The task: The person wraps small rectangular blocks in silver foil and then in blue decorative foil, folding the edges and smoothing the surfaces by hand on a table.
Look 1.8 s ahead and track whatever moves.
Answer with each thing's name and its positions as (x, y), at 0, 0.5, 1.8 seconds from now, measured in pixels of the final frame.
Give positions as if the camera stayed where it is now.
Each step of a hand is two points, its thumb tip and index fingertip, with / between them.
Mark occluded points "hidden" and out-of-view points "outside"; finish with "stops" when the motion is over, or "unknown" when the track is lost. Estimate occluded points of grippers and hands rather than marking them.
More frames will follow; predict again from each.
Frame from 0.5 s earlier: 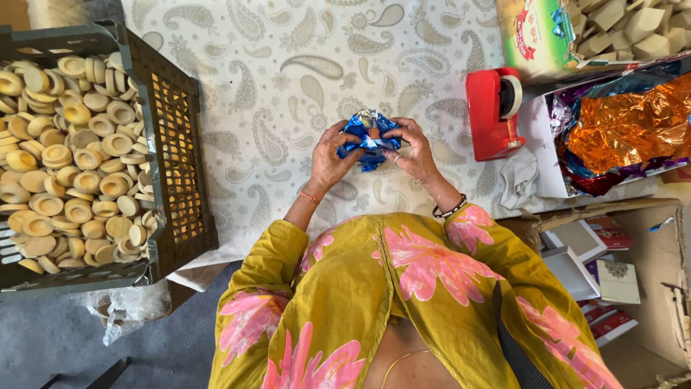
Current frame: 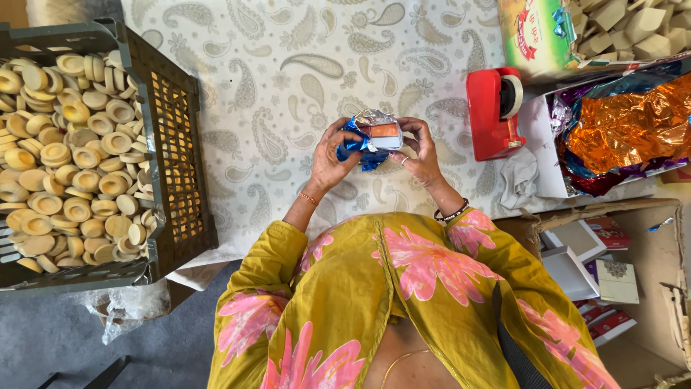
small block in blue foil wrapper: (373, 137) (386, 135) (369, 138)
left hand: (360, 156)/(359, 139) (391, 155)/(393, 147) (358, 152)/(355, 140)
right hand: (391, 155)/(403, 128) (391, 154)/(402, 120) (384, 153)/(384, 136)

